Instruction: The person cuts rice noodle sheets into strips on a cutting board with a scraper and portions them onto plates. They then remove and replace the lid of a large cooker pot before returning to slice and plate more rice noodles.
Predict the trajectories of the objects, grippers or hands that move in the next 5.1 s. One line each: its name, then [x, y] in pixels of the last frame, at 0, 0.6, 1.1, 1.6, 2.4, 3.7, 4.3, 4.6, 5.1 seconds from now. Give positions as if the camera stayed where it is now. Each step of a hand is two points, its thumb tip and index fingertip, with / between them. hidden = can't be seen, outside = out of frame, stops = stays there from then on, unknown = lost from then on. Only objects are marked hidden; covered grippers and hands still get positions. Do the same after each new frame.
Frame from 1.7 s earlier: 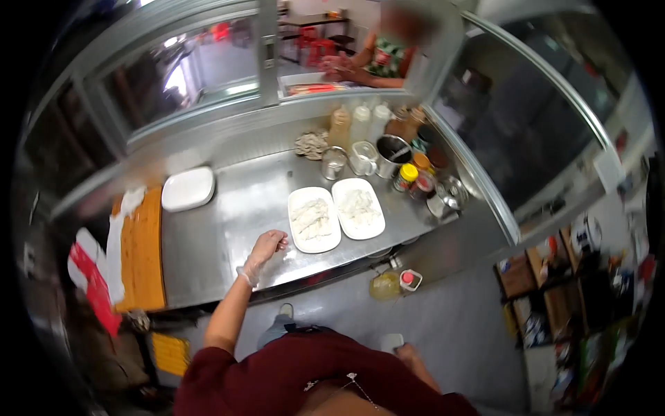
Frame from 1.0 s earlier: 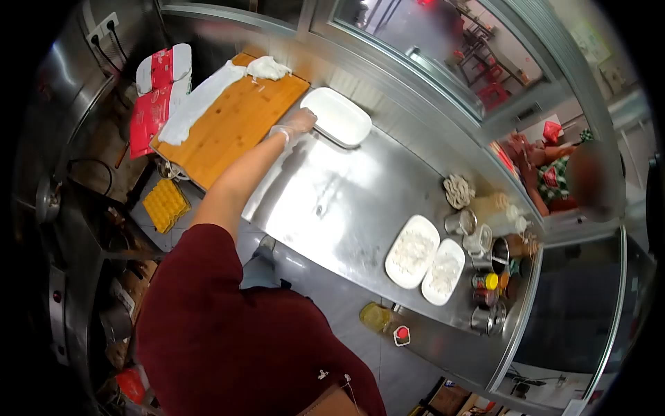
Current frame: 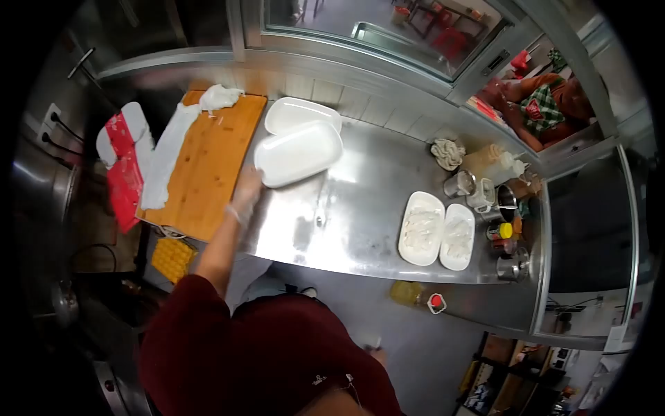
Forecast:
empty white rectangular plate: [298, 153] [291, 205] stops
white plastic scraper: [371, 341] [358, 265] [290, 206] hidden hidden hidden hidden hidden hidden
left hand: [260, 173]/[263, 173] [280, 255]/[283, 259] [187, 344]/[189, 345] [271, 382]/[272, 380] outside unknown
right hand: [369, 345]/[371, 344] [367, 278]/[370, 272] [314, 217]/[296, 205] [194, 310]/[171, 312] outside unknown

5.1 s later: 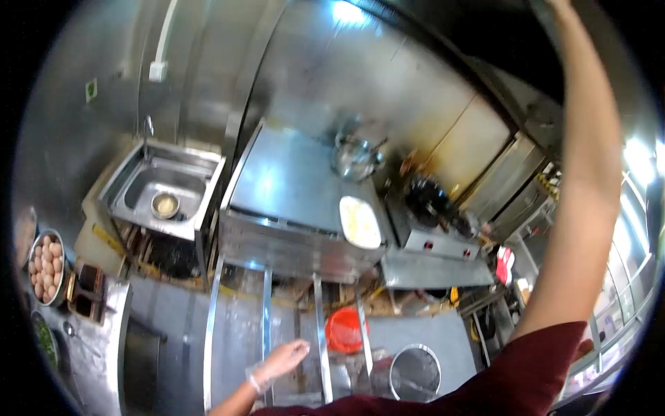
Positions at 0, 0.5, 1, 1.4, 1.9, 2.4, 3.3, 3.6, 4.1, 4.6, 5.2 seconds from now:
left hand: [308, 349]/[309, 346] [341, 377]/[340, 374] [448, 406]/[444, 407] outside outside outside outside outside outside [495, 401]/[489, 402] [455, 380]/[452, 381]

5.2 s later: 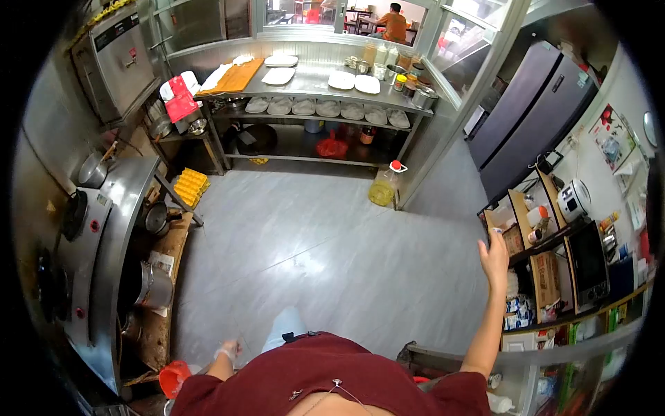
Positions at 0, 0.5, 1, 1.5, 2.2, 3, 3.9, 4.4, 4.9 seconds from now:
long white rice noodle sheet: [215, 77] [215, 77] [215, 77] [215, 77] [215, 77] [215, 77] [219, 83] [218, 78] [223, 55]
left hand: [239, 345]/[240, 348] [247, 231]/[249, 237] [280, 190]/[280, 198] [260, 145]/[258, 149] [252, 75]/[252, 80] [252, 31]/[250, 33] [228, 64]/[228, 62] [226, 60]/[226, 62] [228, 38]/[229, 40]
right hand: [481, 243]/[492, 230] [460, 92]/[467, 81] [489, 46]/[496, 36] [461, 30]/[472, 23] outside outside [231, 62]/[231, 64] [213, 82]/[215, 84] [219, 69]/[219, 71]

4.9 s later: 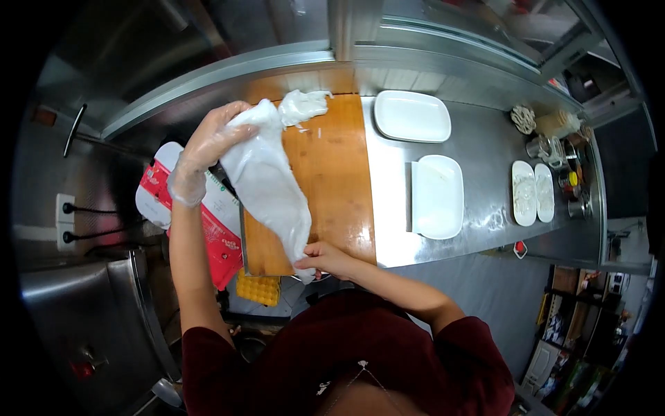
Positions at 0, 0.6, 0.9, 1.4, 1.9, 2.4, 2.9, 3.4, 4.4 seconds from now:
white plastic scraper: [430, 198] [430, 198] [429, 201] [422, 187] [408, 143] [327, 133] [333, 137] [322, 126] [327, 137]
long white rice noodle sheet: [268, 187] [339, 193] [340, 192] [344, 191] [333, 197] stops
left hand: [260, 129]/[260, 123] [324, 222]/[316, 210] [326, 237]/[320, 225] [351, 259]/[351, 241] [349, 253]/[348, 246] [321, 233]/[319, 225] stops
right hand: [297, 262]/[298, 266] [443, 215]/[450, 209] [433, 207]/[455, 197] [430, 198]/[453, 188] [420, 159]/[416, 150] [350, 139]/[338, 133] [346, 144]/[337, 139] [342, 130]/[332, 128] [343, 140]/[334, 139]

